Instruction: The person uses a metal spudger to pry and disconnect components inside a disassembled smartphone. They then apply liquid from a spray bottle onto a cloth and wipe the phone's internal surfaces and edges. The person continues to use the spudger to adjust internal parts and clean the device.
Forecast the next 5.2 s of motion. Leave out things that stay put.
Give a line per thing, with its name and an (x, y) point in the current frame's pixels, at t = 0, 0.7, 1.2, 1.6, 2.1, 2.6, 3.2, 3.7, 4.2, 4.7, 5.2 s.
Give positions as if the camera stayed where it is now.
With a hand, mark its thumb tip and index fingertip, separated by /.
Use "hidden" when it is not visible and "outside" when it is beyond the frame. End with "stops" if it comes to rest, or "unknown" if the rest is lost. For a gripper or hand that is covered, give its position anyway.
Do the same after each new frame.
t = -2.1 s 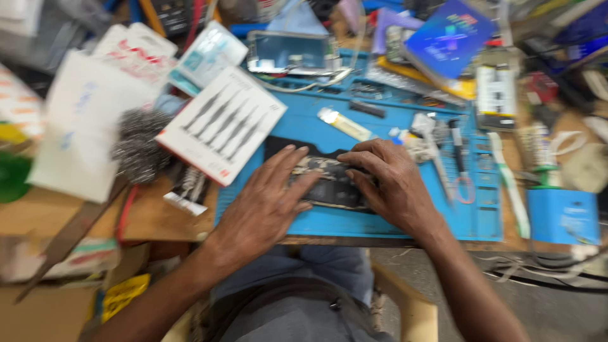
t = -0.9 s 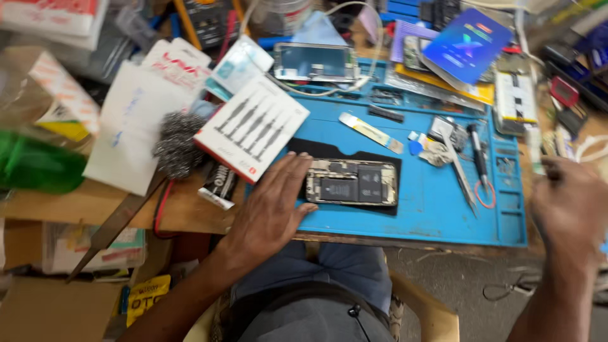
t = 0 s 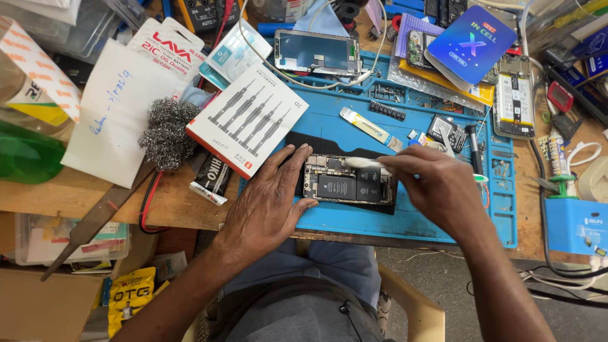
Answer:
opened smartphone: (348, 180) (345, 182) (344, 184) (347, 183) (351, 166) (347, 195) (342, 205) (341, 205) (334, 202) (331, 201) (333, 195)
green and white toothbrush: (413, 171) (396, 163) (374, 169) (379, 170) (403, 194) (488, 188) (433, 189) (424, 185) (424, 184) (430, 183) (419, 214)
left hand: (315, 203)/(304, 147) (313, 205)/(301, 148) (315, 205)/(302, 147) (318, 205)/(305, 142) (343, 159)/(334, 120) (349, 167)/(354, 147) (344, 175)/(352, 158) (344, 178)/(350, 160) (334, 177)/(338, 164) (332, 174)/(336, 163) (330, 169)/(335, 154)
right hand: (385, 170)/(374, 161) (378, 166)/(361, 156) (357, 171)/(343, 159) (359, 187)/(357, 149) (354, 202)/(383, 148) (434, 164)/(433, 145) (388, 168)/(376, 155) (388, 165)/(378, 151) (402, 163)/(393, 151) (393, 170)/(388, 157) (404, 200)/(397, 180)

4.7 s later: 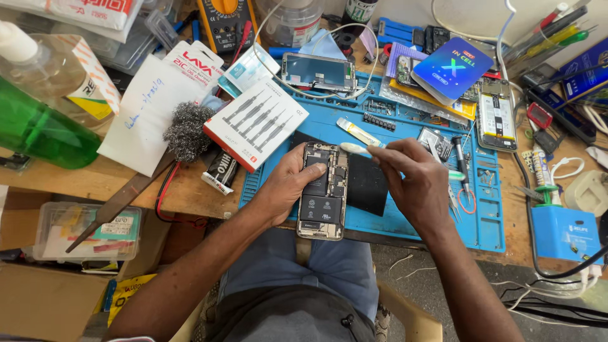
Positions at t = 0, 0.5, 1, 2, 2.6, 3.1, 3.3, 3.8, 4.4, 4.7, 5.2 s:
opened smartphone: (323, 191) (325, 185) (330, 171) (324, 166) (335, 179) (335, 180) (335, 182) (338, 186) (339, 162) (334, 176) (349, 181)
green and white toothbrush: (401, 161) (393, 189) (411, 233) (370, 244) (361, 199) (359, 200) (357, 202) (365, 165) (508, 178) (501, 175) (501, 175)
metal tweezers: (452, 199) (452, 199) (452, 199) (452, 199) (452, 199) (452, 199) (452, 199) (452, 199) (452, 199) (459, 187) (450, 209)
left hand: (325, 166)/(328, 158) (322, 161)/(328, 149) (324, 147)/(330, 132) (273, 143)/(302, 114) (287, 140)/(338, 123) (286, 137)/(339, 121) (281, 138)/(340, 126) (289, 138)/(344, 126) (305, 148)/(311, 119) (316, 198)/(311, 138) (333, 208)/(339, 148)
right hand: (377, 162)/(372, 149) (388, 189)/(380, 170) (403, 230)/(399, 210) (375, 243)/(370, 223) (347, 193)/(338, 170) (347, 194)/(335, 170) (345, 193)/(334, 167) (353, 156)/(344, 135) (472, 186)/(478, 172) (463, 204)/(469, 181) (434, 205)/(442, 201)

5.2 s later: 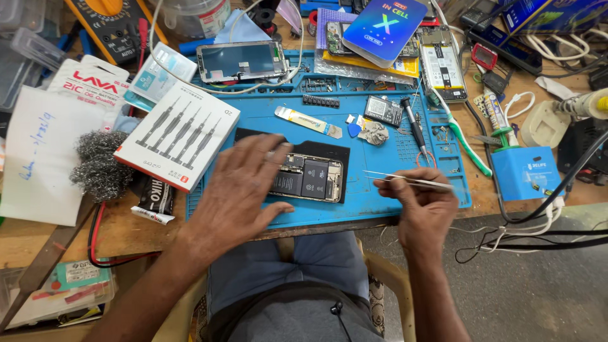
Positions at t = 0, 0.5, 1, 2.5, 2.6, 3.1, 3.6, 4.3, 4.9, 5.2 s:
opened smartphone: (300, 177) (298, 182) (303, 181) (302, 178) (304, 178) (303, 178) (296, 177) (286, 183) (276, 183) (275, 185)
metal tweezers: (410, 181) (378, 227) (372, 224) (356, 220) (355, 226) (347, 219) (351, 199) (335, 196) (320, 206) (310, 215)
left hand: (291, 209)/(280, 145) (304, 209)/(304, 166) (303, 206)/(295, 175) (300, 206)/(296, 171) (299, 206)/(297, 172) (298, 204)/(295, 173) (295, 202)/(298, 168) (289, 214)/(287, 172) (264, 226)/(236, 170) (265, 226)/(234, 171)
right hand: (396, 179)/(403, 172) (355, 205)/(357, 192) (351, 202)/(351, 190) (341, 196)/(337, 181) (340, 197)/(338, 179) (334, 189)/(331, 172) (331, 176)/(329, 161) (309, 174)/(305, 160) (299, 177)/(295, 164) (291, 184)/(281, 172)

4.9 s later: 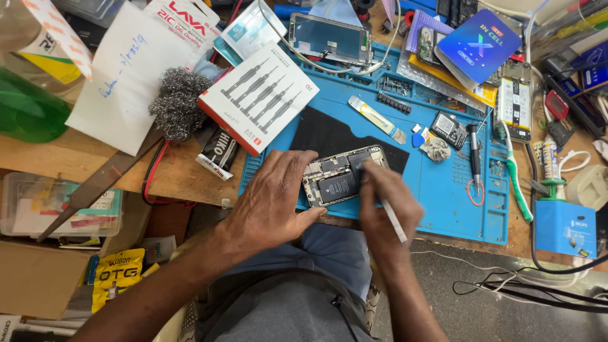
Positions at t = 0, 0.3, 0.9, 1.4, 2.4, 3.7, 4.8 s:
metal tweezers: (389, 211) (382, 217) (346, 239) (361, 222) (337, 238) (356, 232) (351, 229)
right hand: (364, 176)/(366, 162) (356, 180)/(353, 167) (319, 198)/(317, 184) (331, 186)/(329, 174) (319, 196)/(316, 183) (326, 196)/(324, 183) (320, 195)/(320, 183)

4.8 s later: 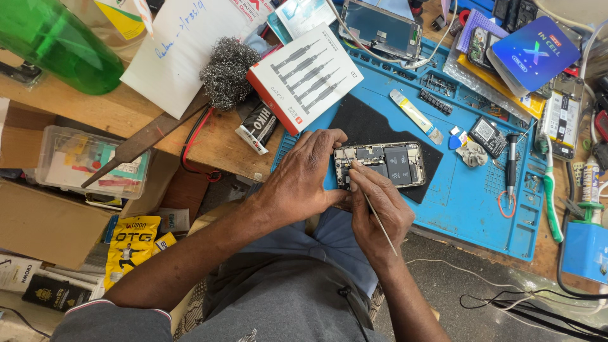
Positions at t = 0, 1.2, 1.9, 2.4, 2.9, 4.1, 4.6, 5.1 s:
opened smartphone: (379, 166) (419, 182) stops
metal tweezers: (378, 220) hidden (499, 178) stops
small stained cloth: (472, 154) (453, 147) (455, 189) (441, 179) hidden outside outside (216, 76)
white and red screwdriver set box: (305, 77) (305, 77) (327, 83) (258, 27) (239, 8) stops
green spray bottle: (59, 46) (59, 46) (59, 46) (59, 46) outside (13, 2) (45, 29) (69, 48)
left hand: (349, 197)/(343, 138) (349, 199)/(374, 158) (315, 135)/(319, 67) (263, 82)/(228, 3) (84, 0)/outside outside unknown
right hand: (350, 183)/(353, 171) (464, 168)/(466, 158) (460, 195)/(461, 188) (439, 186)/(446, 176) (387, 100)/(386, 80) outside unknown

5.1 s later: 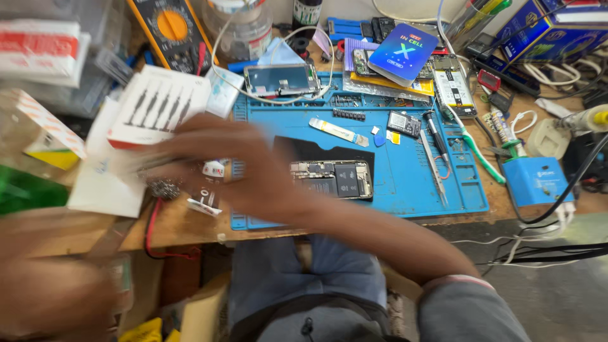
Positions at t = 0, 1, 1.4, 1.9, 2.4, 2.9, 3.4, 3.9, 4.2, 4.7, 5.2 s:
opened smartphone: (331, 181) (332, 160) (329, 159) (323, 164) (321, 165) (319, 170) stops
small stained cloth: (152, 163) (356, 152) (360, 151) (328, 158) (314, 159) (302, 157) (321, 160) (298, 157) (307, 159) (304, 159) (329, 161)
left hand: (200, 233)/(180, 207) (325, 195)/(342, 175) (325, 196)/(342, 173) (326, 195)/(339, 176) stops
right hand: (175, 172)/(160, 158) (355, 155)/(355, 150) (355, 154)/(354, 150) (329, 155)/(327, 151) (318, 156)/(316, 152) (309, 158)/(307, 152) (309, 157)/(307, 153) (307, 158)/(304, 153) (310, 158)/(307, 154) (310, 158)/(310, 155) (323, 158)/(323, 155)

